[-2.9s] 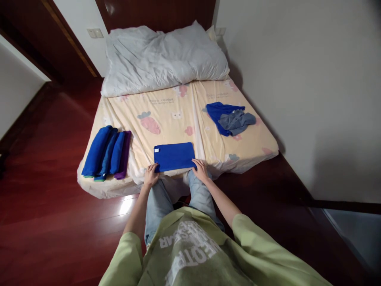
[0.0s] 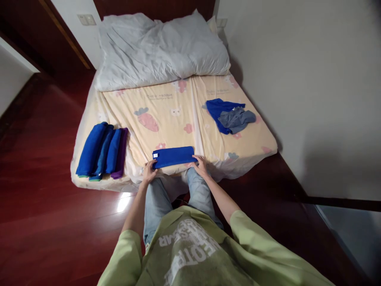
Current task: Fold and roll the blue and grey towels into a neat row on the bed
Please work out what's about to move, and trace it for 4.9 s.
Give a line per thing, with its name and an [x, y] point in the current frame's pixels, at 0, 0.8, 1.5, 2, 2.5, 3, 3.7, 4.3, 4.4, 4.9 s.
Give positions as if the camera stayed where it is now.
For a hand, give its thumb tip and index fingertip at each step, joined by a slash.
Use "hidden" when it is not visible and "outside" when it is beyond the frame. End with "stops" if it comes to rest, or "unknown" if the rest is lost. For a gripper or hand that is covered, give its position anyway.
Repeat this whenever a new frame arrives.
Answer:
blue towel with white tag: [174, 156] [173, 155] [173, 154] [173, 156] [173, 154] [155, 151] [128, 156] stops
left hand: [157, 169]/[158, 162] [153, 162]/[154, 160] [152, 156]/[152, 156] [154, 159]/[156, 154] [157, 160]/[160, 154] [143, 170]/[146, 164] [131, 175]/[134, 169] [155, 190]/[161, 188] [155, 190]/[161, 187] [161, 199]/[163, 197]
right hand: [194, 162]/[192, 156] [194, 156]/[193, 154] [192, 150]/[193, 154] [192, 153]/[190, 150] [191, 156]/[187, 151] [173, 137]/[168, 137] [133, 138]/[127, 139] [213, 172]/[212, 165] [221, 167]/[220, 161] [229, 139]/[229, 135]

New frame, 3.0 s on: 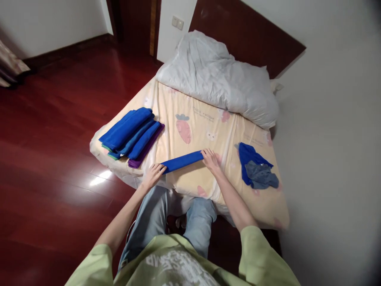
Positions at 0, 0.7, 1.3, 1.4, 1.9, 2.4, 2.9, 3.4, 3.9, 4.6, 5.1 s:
blue towel with white tag: [182, 161] [154, 149] stops
grey towel: [261, 175] [261, 175] [261, 175] [261, 175] [261, 175] [265, 174] [285, 191] [229, 206] [203, 211] [206, 215] [203, 213]
left hand: [161, 172]/[167, 168] [146, 169]/[151, 165] [162, 199]/[167, 200] [163, 199]/[168, 200] [163, 212]/[165, 211] [166, 211]/[168, 211] [166, 216]/[169, 215] [193, 226]/[189, 206] [173, 229]/[170, 220] [177, 250]/[189, 237] [174, 244]/[178, 235]
right hand: [204, 157]/[199, 154] [166, 134]/[160, 132] [224, 215]/[225, 207] [233, 214]/[234, 207] [250, 190]/[251, 185] [260, 187]/[263, 184] [371, 198]/outside [235, 216]/[232, 200] [187, 241]/[189, 227] [183, 245]/[180, 245] [190, 234]/[186, 227]

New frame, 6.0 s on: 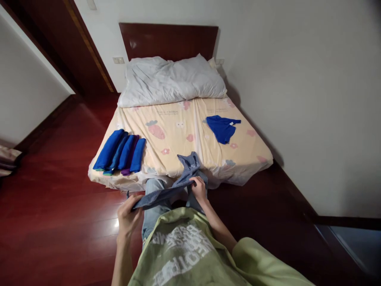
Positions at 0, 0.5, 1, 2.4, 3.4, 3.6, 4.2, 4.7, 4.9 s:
grey towel: [173, 189] [132, 205] [125, 186] [182, 158] [192, 151] [191, 149] [186, 154] stops
right hand: [194, 183]/[189, 182] [190, 177]/[186, 175] [214, 165]/[211, 162] unknown

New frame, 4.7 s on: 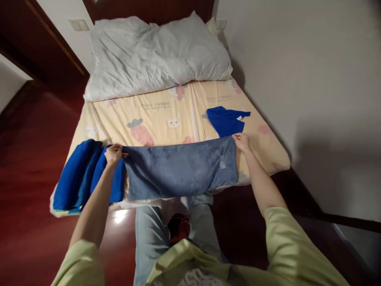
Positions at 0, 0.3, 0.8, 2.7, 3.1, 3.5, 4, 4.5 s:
left hand: [123, 146]/[123, 146] [130, 144]/[131, 144] unknown
right hand: [231, 135]/[232, 136] [222, 135]/[223, 135] [224, 133]/[224, 133] [238, 175]/[239, 174] [220, 169]/[219, 162] [197, 160]/[201, 152] [207, 140]/[212, 135] [203, 149]/[208, 140]

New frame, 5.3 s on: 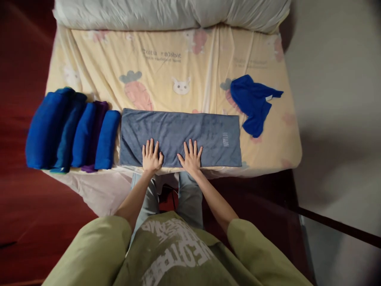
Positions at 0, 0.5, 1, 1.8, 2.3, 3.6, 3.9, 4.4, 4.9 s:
grey towel: [180, 139] [180, 139] [180, 139] [180, 139] [180, 139] [184, 139] [188, 138] [202, 139] hidden
left hand: [161, 153]/[158, 141] [159, 200]/[164, 193] [163, 212]/[164, 208] [164, 212]/[164, 210] [166, 213]/[169, 210] [186, 109]/[185, 111] [188, 97]/[188, 100] outside/[141, 29] unknown
right hand: [179, 154]/[185, 141] [178, 178]/[178, 166] [184, 177]/[179, 169] [184, 170]/[180, 171] [183, 162]/[180, 158] [182, 163]/[179, 161] [189, 166]/[185, 168] [296, 162]/[269, 167] unknown

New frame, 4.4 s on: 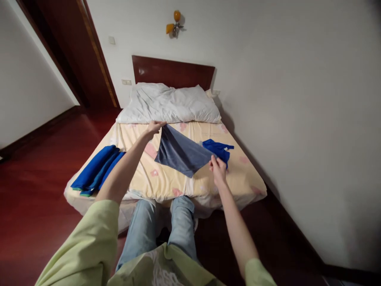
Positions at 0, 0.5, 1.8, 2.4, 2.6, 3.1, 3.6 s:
grey towel: [182, 153] [172, 144] [169, 185] [172, 148] [171, 170] [171, 172] [169, 177]
left hand: [169, 122]/[164, 127] [136, 108]/[136, 111] [144, 158]/[135, 157] [147, 161]/[150, 159] [150, 187]/[153, 188] [150, 189]/[151, 187] [144, 193]/[146, 192]
right hand: [212, 156]/[211, 164] [219, 122]/[218, 134] [199, 157]/[207, 157] [199, 157]/[201, 157] [190, 181]/[193, 180] [191, 186]/[193, 187] [191, 188]/[191, 187]

